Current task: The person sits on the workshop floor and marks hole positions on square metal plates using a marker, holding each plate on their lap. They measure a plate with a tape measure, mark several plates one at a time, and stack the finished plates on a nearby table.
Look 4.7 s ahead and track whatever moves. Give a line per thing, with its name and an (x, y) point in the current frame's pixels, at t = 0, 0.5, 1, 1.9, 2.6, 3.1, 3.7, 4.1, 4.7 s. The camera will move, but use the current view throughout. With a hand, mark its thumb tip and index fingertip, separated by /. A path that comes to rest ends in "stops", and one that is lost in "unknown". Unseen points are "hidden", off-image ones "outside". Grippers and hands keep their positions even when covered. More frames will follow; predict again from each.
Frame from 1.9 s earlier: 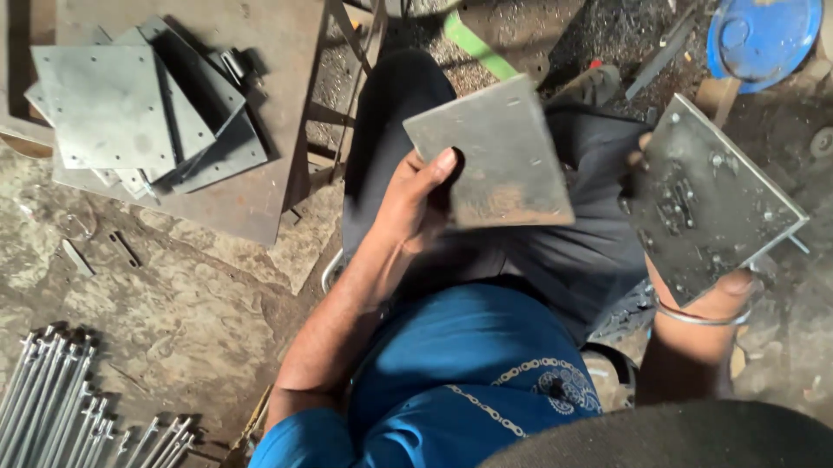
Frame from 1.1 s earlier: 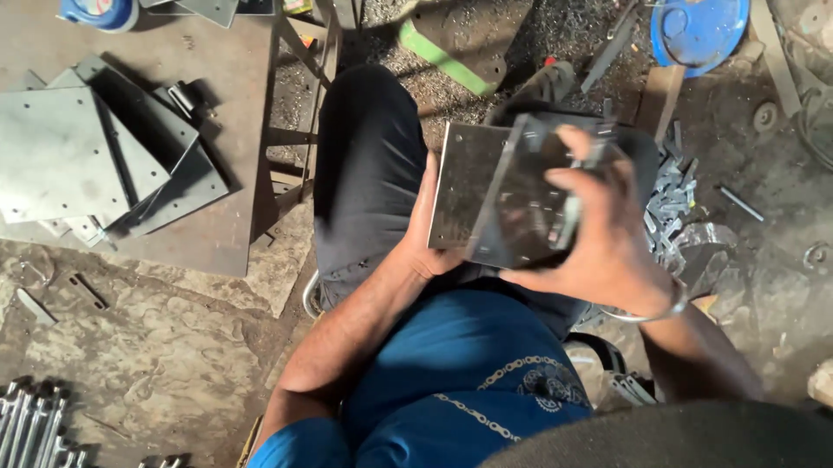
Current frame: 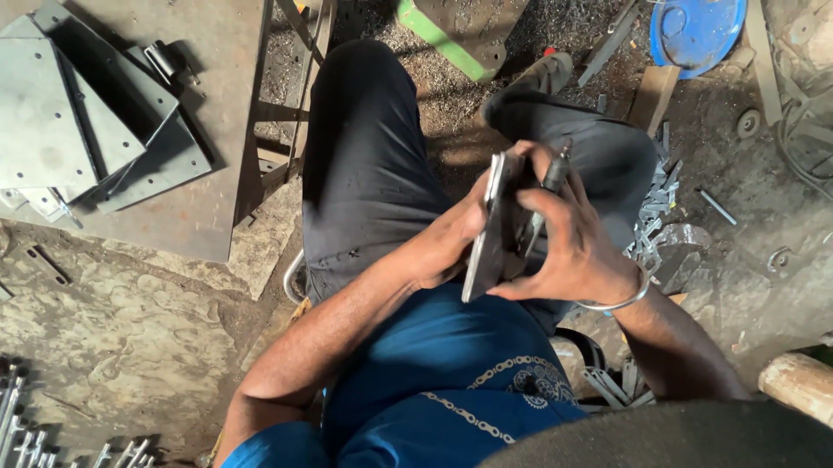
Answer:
square metal plate with edge holes: (484, 224) (486, 237) (473, 237) hidden hidden (452, 239) (455, 241) hidden hidden
dark metal template plate with center holes: (498, 226) (497, 244) (485, 242) (479, 225) (479, 234) (457, 240) (463, 242) (488, 246) (484, 244)
black marker pen: (543, 202) (542, 218) (534, 217) (556, 199) (558, 215) (496, 217) (495, 224) (691, 231) (600, 269)
left hand: (480, 211)/(522, 148) (475, 259)/(512, 182) (464, 251)/(509, 184) (412, 234)/(482, 212) (420, 241)/(497, 220) (448, 246)/(511, 201) (450, 247)/(508, 205) (429, 256)/(534, 206) (421, 253)/(508, 223)
right hand: (490, 284)/(524, 192) (490, 302)/(524, 213) (490, 302)/(511, 211) (513, 289)/(540, 186) (514, 315)/(545, 196) (468, 328)/(479, 206) (453, 302)/(475, 212) (642, 232)/(651, 193) (540, 261)/(556, 236)

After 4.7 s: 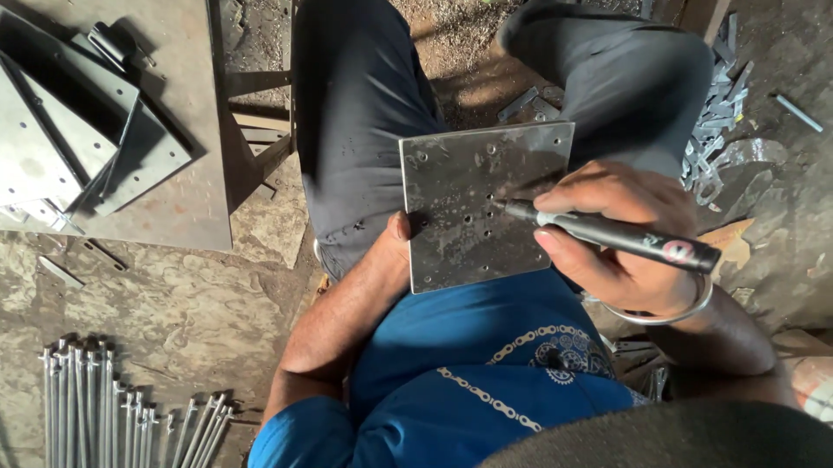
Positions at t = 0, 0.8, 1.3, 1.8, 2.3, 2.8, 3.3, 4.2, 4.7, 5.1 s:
dark metal template plate with center holes: (484, 205) (494, 207) (494, 207) (486, 203) (484, 205) (472, 198) (484, 198) (488, 202) (487, 200) (464, 203)
black marker pen: (609, 234) (615, 217) (597, 232) (609, 227) (609, 227) (611, 232) (578, 245) (577, 241) (562, 240) (513, 192)
left hand: (411, 226)/(514, 176) (417, 227)/(505, 190) (414, 231)/(505, 190) (411, 223)/(503, 188) (407, 225)/(501, 186) (400, 221)/(532, 153) (408, 228)/(510, 180) (414, 229)/(510, 179) (416, 231)/(507, 170) (399, 219)/(496, 176)
right hand: (538, 229)/(554, 199) (525, 214)/(555, 189) (523, 227)/(547, 200) (529, 224)/(562, 199) (538, 222)/(561, 199) (528, 225)/(557, 198) (511, 240)/(529, 214) (505, 235)/(528, 203) (501, 226)/(534, 207) (478, 293)/(490, 176)

